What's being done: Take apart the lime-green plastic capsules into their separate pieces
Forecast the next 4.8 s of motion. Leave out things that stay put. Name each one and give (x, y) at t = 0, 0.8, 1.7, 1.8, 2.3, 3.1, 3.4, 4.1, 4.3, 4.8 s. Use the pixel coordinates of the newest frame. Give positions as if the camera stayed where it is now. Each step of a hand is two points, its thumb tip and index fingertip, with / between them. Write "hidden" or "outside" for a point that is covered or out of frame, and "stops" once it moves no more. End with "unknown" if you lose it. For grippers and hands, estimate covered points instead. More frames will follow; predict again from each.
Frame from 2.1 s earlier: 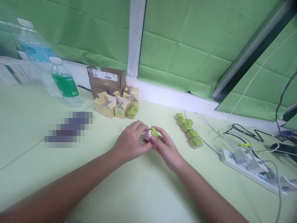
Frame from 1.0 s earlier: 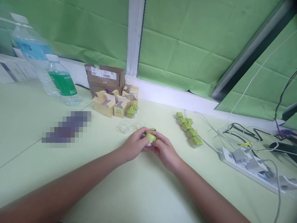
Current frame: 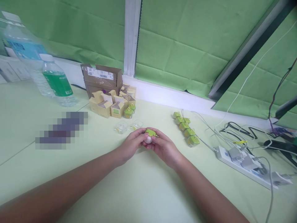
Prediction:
larger lime-green capsule shell: (151, 133) (150, 137) (154, 134) (153, 134) (153, 137) (157, 137) (158, 136) (158, 136) (159, 136) (156, 135)
pinkish-white rounded insert: (148, 139) (149, 143) (149, 137) (149, 137) (147, 137) (140, 130) (139, 130) (132, 132) (133, 132) (134, 132)
left hand: (150, 134)/(154, 133) (148, 141)/(154, 134) (151, 141)/(152, 133) (150, 141)/(151, 135) (149, 141)/(149, 135) (139, 128)/(139, 125) (141, 131)/(141, 127) (133, 134)/(137, 129) (133, 133)/(137, 129) (138, 133)/(140, 126)
right hand: (151, 136)/(147, 130) (149, 144)/(148, 134) (152, 140)/(154, 130) (152, 139)/(154, 131) (153, 132)/(152, 130) (158, 130)/(156, 131) stops

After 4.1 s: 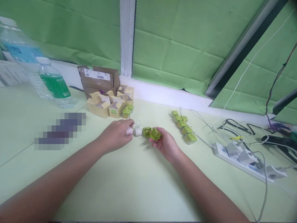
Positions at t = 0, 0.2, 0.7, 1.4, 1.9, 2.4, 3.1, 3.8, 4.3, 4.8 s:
larger lime-green capsule shell: (155, 134) (156, 134) (153, 133) (154, 134) (149, 135) (146, 136) stops
left hand: (130, 134)/(134, 128) (131, 133)/(135, 128) (136, 132)/(137, 125) (130, 133)/(133, 130) (149, 142)/(152, 131) (144, 141)/(152, 130) (145, 141)/(154, 130) (146, 141)/(153, 126) (142, 135)/(147, 136) (142, 137)/(147, 138)
right hand: (156, 128)/(153, 129) (156, 128)/(153, 130) (155, 129)/(151, 128) (155, 129)/(152, 129) (150, 130)/(147, 129) (150, 131)/(149, 135) (148, 135)/(147, 135) (148, 133)/(148, 133) stops

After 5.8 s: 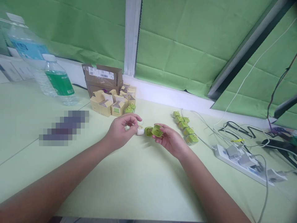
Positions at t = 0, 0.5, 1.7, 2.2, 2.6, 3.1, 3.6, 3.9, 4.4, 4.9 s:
larger lime-green capsule shell: (157, 131) (153, 141) (159, 143) stops
smaller lime-green capsule shell: (148, 131) (148, 131) (148, 131) (148, 131) (148, 133) (158, 131) (159, 132) (159, 133) (158, 134) (157, 131)
small yellow-green plastic clip: (129, 126) hidden (136, 140) stops
left hand: (137, 125)/(136, 129) (138, 137)/(136, 142) unknown
right hand: (159, 128)/(156, 126) (156, 138)/(154, 141) (167, 126)/(168, 134) (161, 129)/(158, 127) (152, 132)/(148, 128) (159, 128)/(156, 124) (157, 130)/(154, 127) (157, 131)/(154, 128) (158, 130)/(154, 128) (160, 130)/(156, 124)

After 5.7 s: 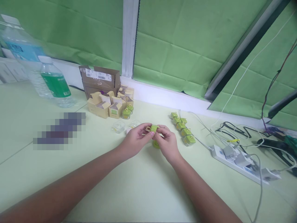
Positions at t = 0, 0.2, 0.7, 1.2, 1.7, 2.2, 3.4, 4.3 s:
smaller lime-green capsule shell: (154, 128) (153, 130) (144, 121) (148, 139) (148, 135) (149, 131) stops
small yellow-green plastic clip: (148, 129) (149, 130) (159, 127) hidden hidden hidden (154, 138) hidden
left hand: (155, 132)/(153, 126) (155, 133)/(154, 127) (145, 125)/(145, 119) (147, 143)/(149, 138) (148, 138)/(146, 136) (148, 134)/(149, 131) (116, 111)/(107, 116) (145, 133)/(148, 128)
right hand: (153, 132)/(152, 135) (152, 133)/(153, 137) (160, 129)/(160, 131) (155, 136)/(155, 138) (155, 135)/(155, 138) (157, 136)/(157, 138) (170, 128)/(179, 133) (158, 133)/(154, 138)

